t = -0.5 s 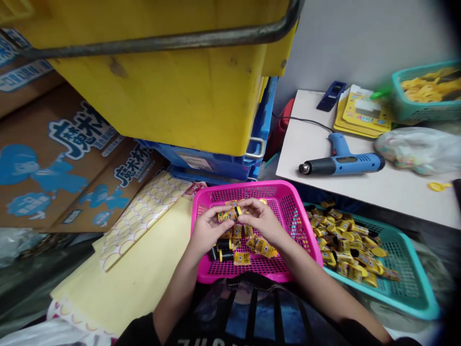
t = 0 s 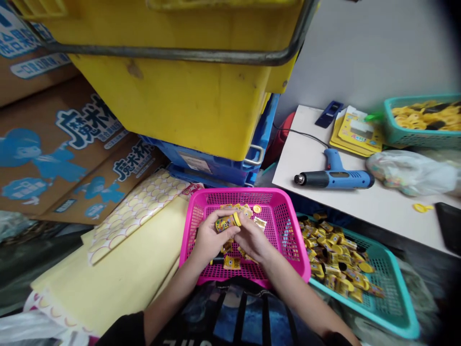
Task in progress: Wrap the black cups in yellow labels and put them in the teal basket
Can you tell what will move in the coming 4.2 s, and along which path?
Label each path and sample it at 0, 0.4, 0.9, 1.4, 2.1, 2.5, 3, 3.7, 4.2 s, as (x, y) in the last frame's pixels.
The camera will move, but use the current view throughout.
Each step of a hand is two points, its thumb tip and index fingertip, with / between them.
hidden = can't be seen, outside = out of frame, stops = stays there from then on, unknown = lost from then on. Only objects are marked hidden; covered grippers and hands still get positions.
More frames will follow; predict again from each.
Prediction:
black cup with yellow rim: (228, 222) (233, 226) (238, 225) (251, 230) hidden hidden hidden hidden hidden
yellow label sleeve: (225, 223) (231, 227) (236, 225) (250, 230) hidden hidden hidden hidden hidden
yellow label sleeve: hidden hidden hidden hidden hidden (248, 209) (236, 218) (231, 213) (225, 213)
left hand: (238, 227)/(234, 213) (244, 232)/(242, 218) (248, 232)/(244, 220) (259, 238)/(262, 223) (228, 221)/(232, 215) (216, 223)/(220, 218) (221, 213)/(225, 211) (233, 220)/(226, 202) (230, 222)/(227, 206)
right hand: (239, 214)/(228, 213) (243, 221)/(234, 220) (247, 221)/(233, 216) (259, 229)/(250, 219) (270, 213)/(267, 207) (253, 207)/(252, 208) (244, 217)/(240, 216) (236, 214)/(235, 218) (226, 214)/(233, 206)

